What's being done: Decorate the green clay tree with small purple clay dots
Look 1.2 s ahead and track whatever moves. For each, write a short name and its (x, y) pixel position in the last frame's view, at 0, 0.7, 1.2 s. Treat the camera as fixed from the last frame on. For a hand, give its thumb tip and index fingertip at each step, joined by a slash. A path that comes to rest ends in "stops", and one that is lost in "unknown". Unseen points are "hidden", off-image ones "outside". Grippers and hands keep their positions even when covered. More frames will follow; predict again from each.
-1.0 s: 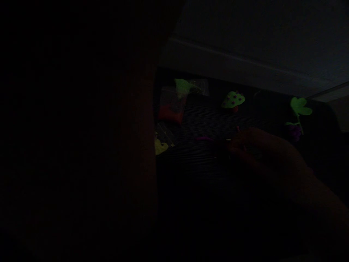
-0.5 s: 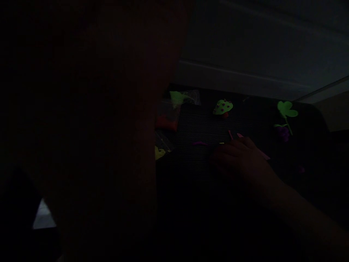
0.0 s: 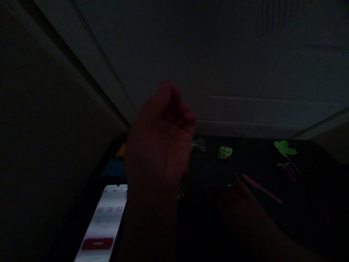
right hand: (224, 204)/(221, 209) (283, 195)/(280, 200) unknown

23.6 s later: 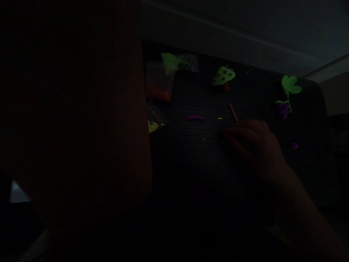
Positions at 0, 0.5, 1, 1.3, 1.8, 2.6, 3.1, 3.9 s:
right hand: (229, 140)/(223, 134) (224, 136)/(219, 132) (224, 134)/(219, 132) (223, 135)/(217, 134) (220, 133)/(216, 134) (221, 135)/(215, 135) (219, 131)/(216, 134) unknown

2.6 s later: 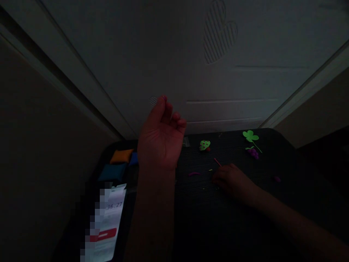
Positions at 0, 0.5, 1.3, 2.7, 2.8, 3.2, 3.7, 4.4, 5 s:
small purple clay piece: (165, 98) (158, 97) (186, 102) (182, 105) (181, 104) (181, 104) (180, 104) (215, 107) (264, 128)
left hand: (163, 101)/(165, 99) (157, 100)/(158, 100) (180, 106)/(184, 103) (178, 107)/(187, 105) (177, 107)/(188, 105) (177, 107)/(187, 105) (177, 108)/(186, 106) (206, 109)/(214, 108) (258, 124)/(265, 127)
right hand: (217, 182)/(213, 182) (214, 179)/(215, 181) (218, 151)/(219, 158) unknown

